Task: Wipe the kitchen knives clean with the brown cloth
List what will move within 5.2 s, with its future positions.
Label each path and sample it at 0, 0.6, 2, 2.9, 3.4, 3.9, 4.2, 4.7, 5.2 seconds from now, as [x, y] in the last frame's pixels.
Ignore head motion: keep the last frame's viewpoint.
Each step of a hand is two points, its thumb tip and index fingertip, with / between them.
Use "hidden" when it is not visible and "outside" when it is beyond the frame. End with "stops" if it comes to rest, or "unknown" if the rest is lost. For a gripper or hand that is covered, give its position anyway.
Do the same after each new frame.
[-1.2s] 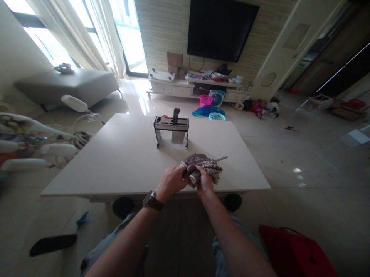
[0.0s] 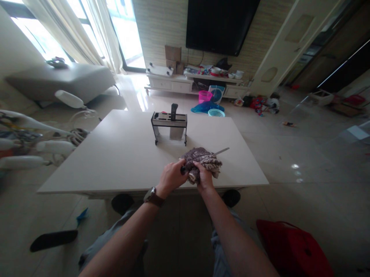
brown fluffy cloth: [202, 160] [203, 160] [208, 156] [202, 158] [201, 161] [201, 162] [201, 161] [203, 159] [226, 158]
honing steel with black handle: [203, 158] [203, 159] [204, 159] [204, 158] [202, 159] [202, 160] [202, 160] [198, 161] [181, 166]
left hand: [187, 172]/[186, 168] [187, 171]/[186, 168] [192, 170]/[186, 168] [187, 169]/[188, 169] [184, 170]/[185, 171] [185, 170]/[185, 171] [185, 170]/[185, 171] [183, 172]/[181, 172] [165, 178]/[162, 179]
right hand: [194, 161]/[197, 160] [194, 161]/[197, 160] [203, 157]/[206, 155] [194, 161]/[198, 158] [192, 162]/[196, 160] [192, 162]/[196, 160] [193, 162]/[196, 160] [197, 160]/[201, 157] [220, 158]/[224, 157]

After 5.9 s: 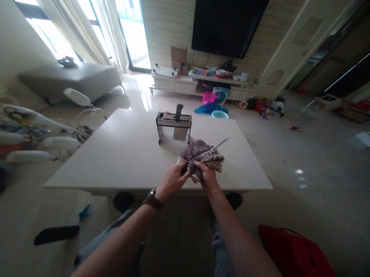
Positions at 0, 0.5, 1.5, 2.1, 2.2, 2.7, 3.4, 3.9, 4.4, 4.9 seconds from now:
brown fluffy cloth: [202, 155] [202, 161] [201, 162] [201, 163] [202, 162] [222, 158] [198, 158] [214, 157] [219, 157] [201, 160]
honing steel with black handle: [205, 153] [204, 159] [204, 159] [203, 161] [203, 160] [191, 169] [200, 155] [195, 169] [192, 152] [201, 157]
left hand: [192, 170]/[190, 173] [190, 172]/[189, 176] [190, 173]/[190, 176] [188, 175]/[188, 177] [188, 175]/[188, 176] [176, 177]/[174, 177] [190, 170]/[186, 180] [186, 182]/[184, 179] [186, 171]/[182, 171] [192, 175]/[190, 174]
right hand: [194, 161]/[199, 159] [195, 164]/[198, 163] [197, 163]/[198, 163] [195, 163]/[198, 163] [196, 163]/[199, 162] [218, 157]/[221, 157] [191, 163]/[195, 160] [209, 158]/[214, 156] [215, 155]/[216, 156] [194, 163]/[199, 163]

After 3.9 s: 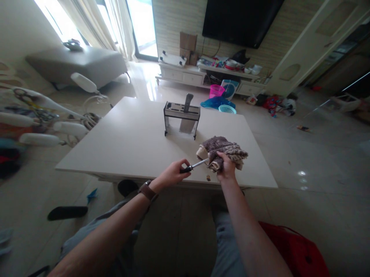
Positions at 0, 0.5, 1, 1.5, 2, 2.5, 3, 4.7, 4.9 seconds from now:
brown fluffy cloth: [222, 151] [228, 151] [209, 153] [223, 154] [211, 153] [213, 153] [225, 151] [216, 150] [221, 150]
honing steel with black handle: [202, 162] [200, 144] [210, 150] [197, 160] [208, 149] [210, 152] [205, 151] [215, 154] [214, 158]
left hand: [192, 174]/[190, 171] [193, 163]/[189, 163] [199, 168]/[196, 166] [184, 167]/[183, 168] [190, 160]/[189, 168] [195, 162]/[191, 171] [189, 162]/[187, 171] [196, 162]/[194, 174] [198, 165]/[195, 177]
right hand: [218, 152]/[222, 151] [223, 150]/[225, 150] [202, 156]/[207, 156] [218, 153]/[223, 153] [206, 152]/[209, 152] [206, 154]/[211, 153] [217, 151]/[222, 151] [211, 151]/[215, 150] [216, 151]/[220, 151]

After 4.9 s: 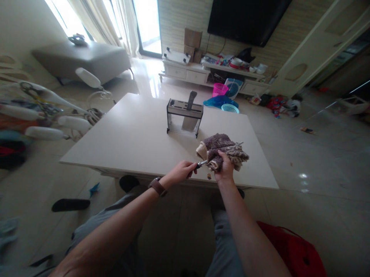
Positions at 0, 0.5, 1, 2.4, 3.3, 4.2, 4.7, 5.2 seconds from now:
brown fluffy cloth: [223, 149] [200, 153] [197, 154] [185, 143] [158, 133] [150, 135] [169, 138] [169, 141]
honing steel with black handle: [215, 156] [197, 170] [191, 175] [185, 145] [177, 153] [169, 157] [180, 152] [173, 156]
left hand: [199, 163]/[195, 175] [183, 145]/[199, 151] [195, 156]/[198, 160] [183, 141]/[185, 140] [149, 125]/[158, 126] [144, 127]/[148, 130] [160, 130]/[168, 132] [162, 133]/[165, 134]
right hand: [218, 150]/[222, 150] [201, 154]/[202, 154] [197, 153]/[198, 152] [186, 166]/[183, 165] [186, 168]/[188, 167] [185, 173]/[184, 173] [185, 165]/[185, 163] [181, 170]/[182, 174]

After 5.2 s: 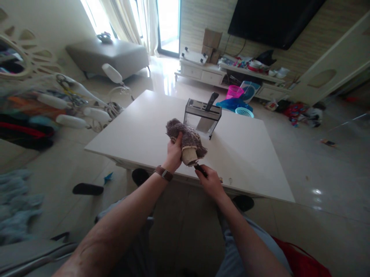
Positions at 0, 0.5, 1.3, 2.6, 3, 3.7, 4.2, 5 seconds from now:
brown fluffy cloth: [187, 140] [167, 129] [185, 140] [192, 145] [180, 135] [195, 143] [183, 133] [192, 138]
honing steel with black handle: [189, 155] [189, 152] [189, 154] [192, 150] [188, 151] [194, 146] [195, 152] [197, 151]
left hand: [182, 131]/[183, 133] [156, 121]/[168, 121] [181, 131]/[182, 134] [191, 137]/[190, 139] [177, 128]/[178, 130] [202, 147]/[196, 139] [189, 136]/[184, 130] [198, 142]/[193, 134]
right hand: [196, 170]/[196, 174] [203, 171]/[201, 172] [196, 171]/[197, 175] [198, 168]/[200, 168] [201, 168]/[199, 173] [205, 166]/[204, 165] stops

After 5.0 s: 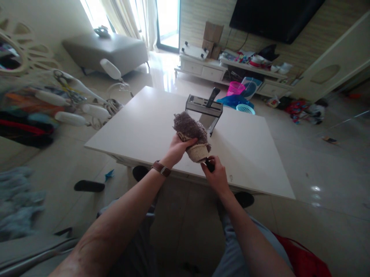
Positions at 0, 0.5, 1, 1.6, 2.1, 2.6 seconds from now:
brown fluffy cloth: [193, 135] [179, 129] [196, 141] [174, 125] [198, 142] [190, 134]
honing steel with black handle: [197, 148] [195, 150] [197, 144] [197, 151] [197, 141] [199, 146]
left hand: [199, 139]/[193, 131] [185, 129]/[180, 125] [204, 146]/[199, 136] [179, 127]/[176, 122] [202, 147]/[199, 138] [195, 140]/[189, 130]
right hand: [203, 163]/[205, 162] [206, 162]/[206, 165] [203, 163]/[207, 161] [212, 163]/[210, 172] [207, 160]/[209, 160] [209, 159]/[207, 166]

